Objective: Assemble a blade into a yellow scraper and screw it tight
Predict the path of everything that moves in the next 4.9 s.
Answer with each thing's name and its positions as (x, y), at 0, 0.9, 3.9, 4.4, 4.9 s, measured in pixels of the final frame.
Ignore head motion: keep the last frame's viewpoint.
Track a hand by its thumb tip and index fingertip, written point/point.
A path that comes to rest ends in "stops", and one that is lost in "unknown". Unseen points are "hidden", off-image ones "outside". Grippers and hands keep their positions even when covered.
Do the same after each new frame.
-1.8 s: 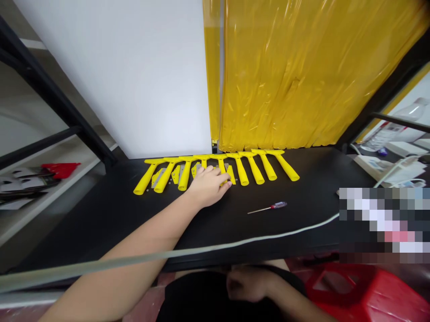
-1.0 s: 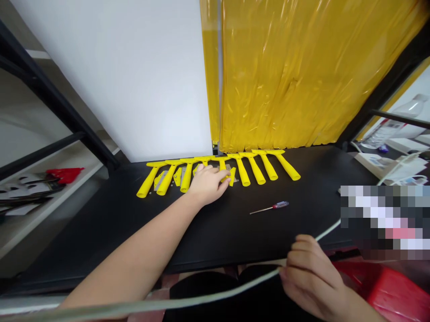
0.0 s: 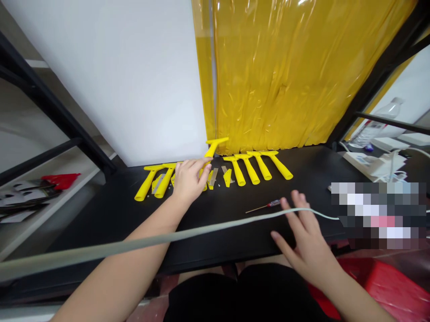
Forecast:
yellow scraper handle: (210, 154) (210, 147) (217, 148) stops
right hand: (277, 230)/(283, 202) (259, 147)/(259, 147) unknown

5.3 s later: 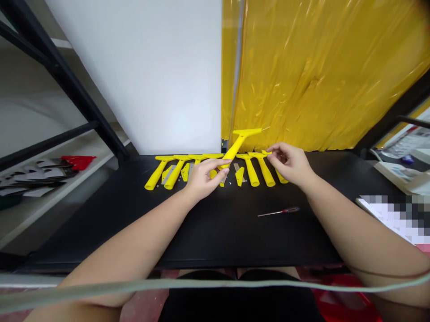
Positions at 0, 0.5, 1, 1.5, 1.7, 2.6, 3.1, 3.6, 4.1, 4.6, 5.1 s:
yellow scraper handle: (234, 148) (237, 150) (240, 153) (231, 165) (223, 160) (216, 158) (215, 159) (216, 159) (217, 159) (217, 160) (222, 163)
metal scraper blade: (236, 167) (236, 167) (236, 167) (236, 167) (236, 167) (236, 167) (236, 172) (237, 179) stops
yellow clamp plate: (240, 176) (240, 176) (240, 176) (240, 176) (240, 176) (239, 179) (240, 179) (243, 188) (249, 198) stops
left hand: (227, 171)/(231, 162) (227, 172)/(231, 164) (229, 174)/(234, 167) (233, 178)/(225, 158) (224, 176)/(219, 157) (221, 174)/(220, 163) stops
right hand: (268, 157)/(267, 154) (263, 161)/(262, 161) (247, 169)/(242, 148) (238, 176)/(228, 165) (241, 174)/(238, 171) (232, 185)/(233, 171) (235, 193)/(235, 180) (235, 204)/(236, 189) (256, 183)/(244, 175) (249, 180)/(250, 183) (246, 181)/(247, 184)

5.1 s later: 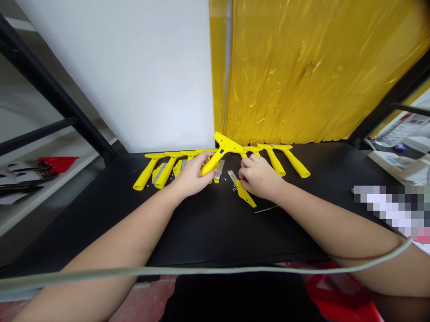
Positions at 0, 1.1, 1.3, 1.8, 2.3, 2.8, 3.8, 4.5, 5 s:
metal scraper blade: (232, 176) (232, 176) (232, 176) (232, 176) (230, 176) (230, 177) (229, 179) (226, 188) (224, 174)
left hand: (215, 171)/(216, 157) (206, 171)/(213, 161) stops
right hand: (242, 177)/(243, 180) (257, 184)/(256, 188) (263, 193)/(260, 198) (237, 184)/(239, 185) (233, 183)/(235, 187) (238, 183)/(236, 181) (235, 181)/(235, 181) (233, 194)/(235, 187) (230, 189)/(230, 181)

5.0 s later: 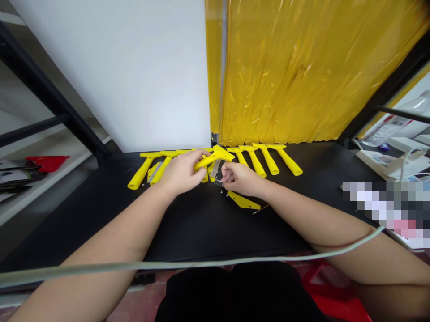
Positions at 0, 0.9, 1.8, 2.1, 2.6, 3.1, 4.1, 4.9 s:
yellow scraper handle: (208, 160) (209, 173) (211, 183) (212, 183) (213, 183) (216, 181) (207, 175) (211, 177)
metal scraper blade: (220, 173) (231, 150) (241, 167) (238, 172) (238, 174) (239, 174) (227, 168) (231, 158)
yellow clamp plate: (243, 201) (243, 201) (243, 201) (243, 201) (243, 201) (243, 201) (244, 191) (231, 174)
left hand: (201, 169)/(209, 156) (215, 167)/(217, 159) (218, 179)/(222, 170) (220, 181)/(224, 172) (220, 184)/(226, 174) (221, 187)/(233, 170) (216, 177)/(223, 164) (219, 180)/(225, 167)
right hand: (226, 187)/(225, 179) (241, 156)/(253, 159) (241, 163)/(240, 161) (236, 172)/(242, 159) (234, 176)/(235, 167) (231, 177)/(238, 171) (240, 196)/(247, 193) (229, 177)/(237, 166)

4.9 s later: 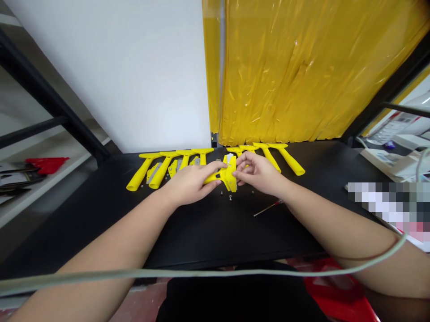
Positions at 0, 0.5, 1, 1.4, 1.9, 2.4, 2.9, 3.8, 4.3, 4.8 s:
yellow scraper handle: (211, 178) (211, 180) (211, 181) (212, 181) (212, 181) (211, 180) (212, 180) (213, 182) (203, 170) (206, 176)
metal scraper blade: (230, 158) (235, 175) (235, 175) (236, 175) (235, 176) (236, 175) (235, 175) (236, 177) (225, 163) (228, 169)
yellow clamp plate: (230, 175) (230, 175) (230, 175) (230, 176) (230, 176) (230, 175) (230, 176) (231, 177) (220, 163) (223, 169)
small silver screw: (230, 196) (230, 196) (230, 196) (230, 196) (230, 196) (230, 196) (230, 196) (230, 196) (230, 196) (234, 173)
left hand: (218, 181)/(225, 167) (219, 183)/(226, 174) (219, 184)/(224, 175) (220, 185)/(230, 178) (219, 185)/(226, 180) (219, 184)/(225, 178) (219, 184)/(225, 177) (219, 185)/(226, 180) (209, 174)/(215, 165) (212, 179)/(218, 172)
right hand: (229, 177)/(238, 166) (227, 177)/(237, 167) (227, 175)/(236, 166) (228, 178)/(236, 172) (226, 180)/(232, 178) (228, 178)/(233, 180) (229, 179)/(238, 177) (227, 180)/(236, 179) (234, 196)/(228, 198) (237, 175)/(235, 176)

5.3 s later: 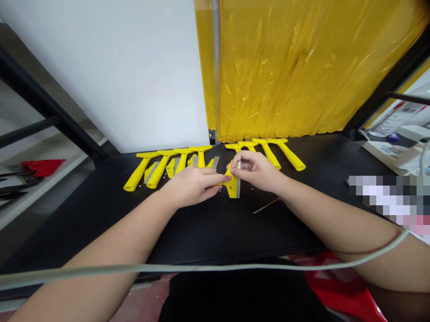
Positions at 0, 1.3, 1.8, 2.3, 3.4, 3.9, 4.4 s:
yellow scraper handle: (215, 183) (218, 180) (215, 178) (216, 174) (206, 165) (196, 159) (194, 173)
metal scraper blade: (239, 182) (238, 175) (235, 173) (234, 166) (227, 156) (213, 138) (208, 136)
yellow clamp plate: (232, 182) (233, 177) (230, 175) (229, 169) (222, 157) (210, 142) (206, 143)
left hand: (220, 186)/(229, 181) (220, 185)/(228, 180) (218, 182)/(225, 180) (217, 177)/(224, 178) (211, 170)/(220, 167) (204, 157)/(208, 148) (206, 153)/(197, 147)
right hand: (229, 174)/(235, 168) (248, 170)/(249, 170) (244, 181)/(242, 185) (228, 179)/(231, 176) (228, 172)/(233, 178) (226, 196)/(215, 191) (238, 186)/(233, 190)

